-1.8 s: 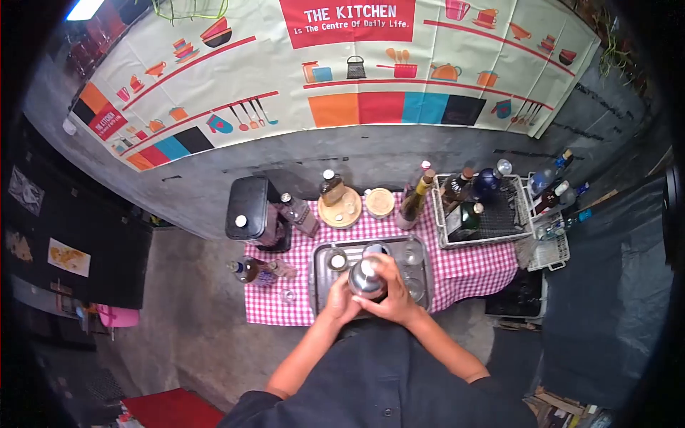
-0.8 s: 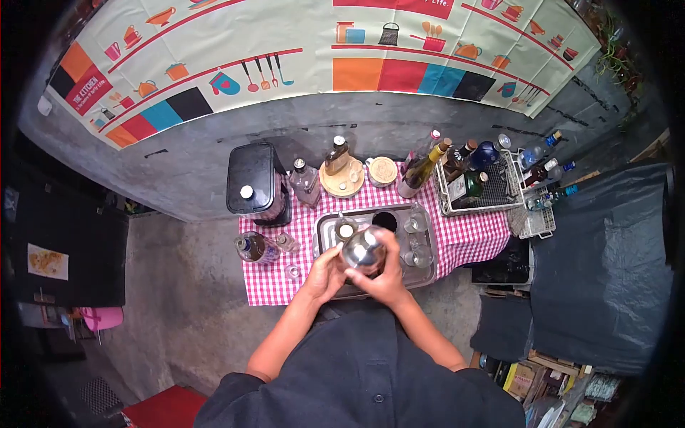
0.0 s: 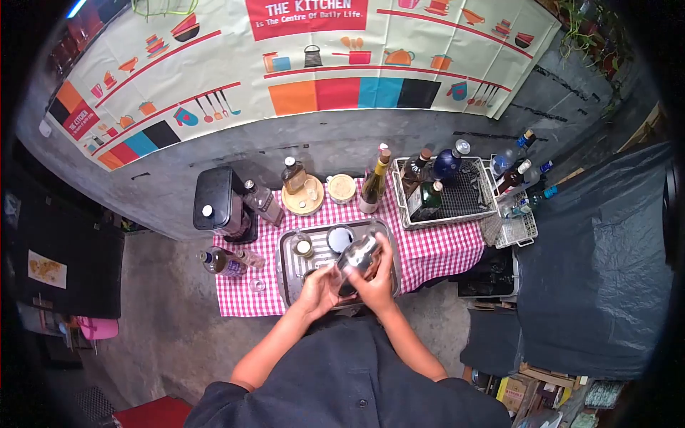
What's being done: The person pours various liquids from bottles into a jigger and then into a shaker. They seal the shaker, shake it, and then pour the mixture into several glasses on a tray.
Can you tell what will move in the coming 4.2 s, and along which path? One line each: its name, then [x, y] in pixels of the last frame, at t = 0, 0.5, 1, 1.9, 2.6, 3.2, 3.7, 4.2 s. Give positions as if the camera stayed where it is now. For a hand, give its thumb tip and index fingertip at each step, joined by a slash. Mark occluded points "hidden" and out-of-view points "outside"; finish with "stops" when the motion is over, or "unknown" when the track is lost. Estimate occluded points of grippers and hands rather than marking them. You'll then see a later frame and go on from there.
stainless steel cocktail shaker: [359, 258] [378, 251] [328, 263] [301, 271] [366, 261] [379, 292] [391, 304] [401, 312]
small steel shaker cap: [374, 241] [399, 228] [334, 250] [303, 263] [379, 248] [406, 283] [411, 290] [424, 300]
left hand: [328, 262]/[346, 264] [349, 269]/[362, 258] [312, 250]/[334, 248] [300, 257]/[318, 256] [359, 293]/[356, 261] [370, 314]/[365, 278] [405, 323]/[387, 278] [407, 338]/[402, 291]
right hand: [347, 269]/[378, 236] [396, 240]/[398, 223] [314, 284]/[333, 249] [284, 284]/[294, 255] [354, 277]/[386, 241] [390, 297]/[394, 274] [398, 298]/[403, 283] [411, 308]/[415, 293]

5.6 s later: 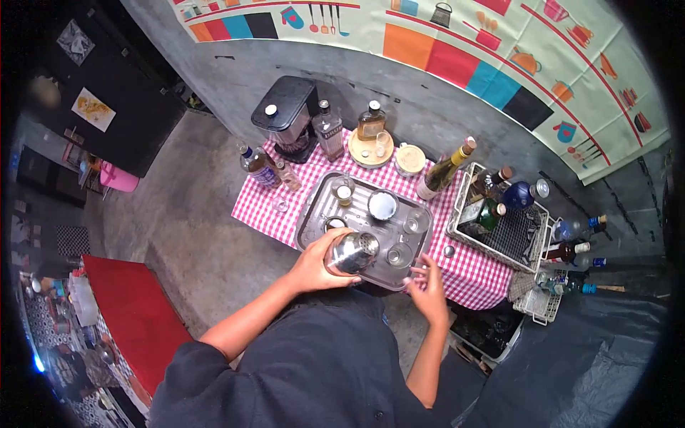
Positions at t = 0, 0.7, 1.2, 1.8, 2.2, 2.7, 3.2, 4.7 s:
stainless steel cocktail shaker: [351, 254] [321, 211] [335, 206] [350, 201] stops
left hand: [357, 279]/[351, 229] [309, 228]/[327, 197] [304, 210]/[314, 196] [310, 222]/[319, 202] [310, 224]/[319, 203] unknown
right hand: [404, 282]/[423, 255] [292, 236]/[340, 195] [327, 223]/[342, 183] [349, 221]/[351, 181] [350, 220]/[351, 180] [351, 221]/[352, 181] stops

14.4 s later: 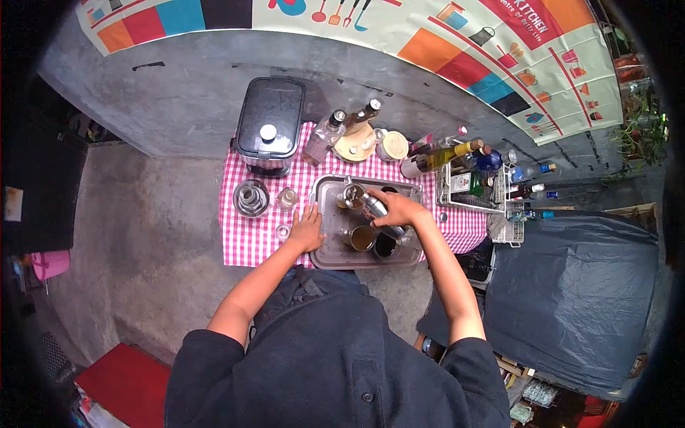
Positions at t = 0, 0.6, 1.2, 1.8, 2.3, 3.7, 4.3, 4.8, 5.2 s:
stainless steel cocktail shaker: [379, 212] [377, 214] [375, 217] [382, 209] [383, 212] [389, 252] [391, 250] [388, 251] [379, 249]
right hand: [374, 225]/[368, 189] [371, 223]/[367, 192] [368, 210]/[365, 195] [384, 188]/[368, 204] [383, 190]/[366, 204] [374, 252]/[373, 230] [383, 234]/[373, 236] [386, 233]/[372, 243] [379, 233]/[367, 231]

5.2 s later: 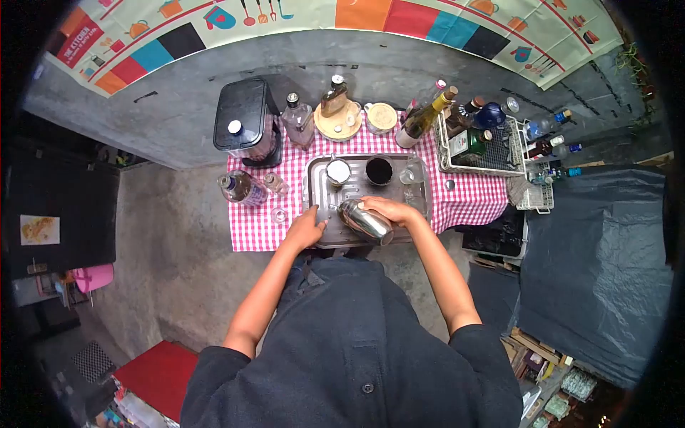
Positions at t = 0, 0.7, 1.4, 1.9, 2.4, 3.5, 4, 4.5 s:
stainless steel cocktail shaker: [366, 221] [369, 224] [364, 227] [330, 235] [303, 204] [296, 199] [352, 218] [404, 223]
small steel shaker cap: [449, 184] [449, 184] [449, 184] [449, 184] [449, 184] [449, 184] [448, 184] [441, 214]
left hand: [325, 222]/[314, 205] [332, 250]/[326, 244] [318, 238]/[315, 231] [279, 235]/[283, 228] [267, 230]/[267, 218] [306, 224]/[290, 181] [367, 239]/[341, 204] [409, 249]/[394, 211]
right hand: [360, 204]/[354, 205] [368, 208]/[354, 205] [373, 207]/[350, 218] [332, 232]/[342, 216] [303, 218]/[308, 187] [418, 203]/[430, 191] [443, 187]/[453, 176] [445, 209]/[438, 205]

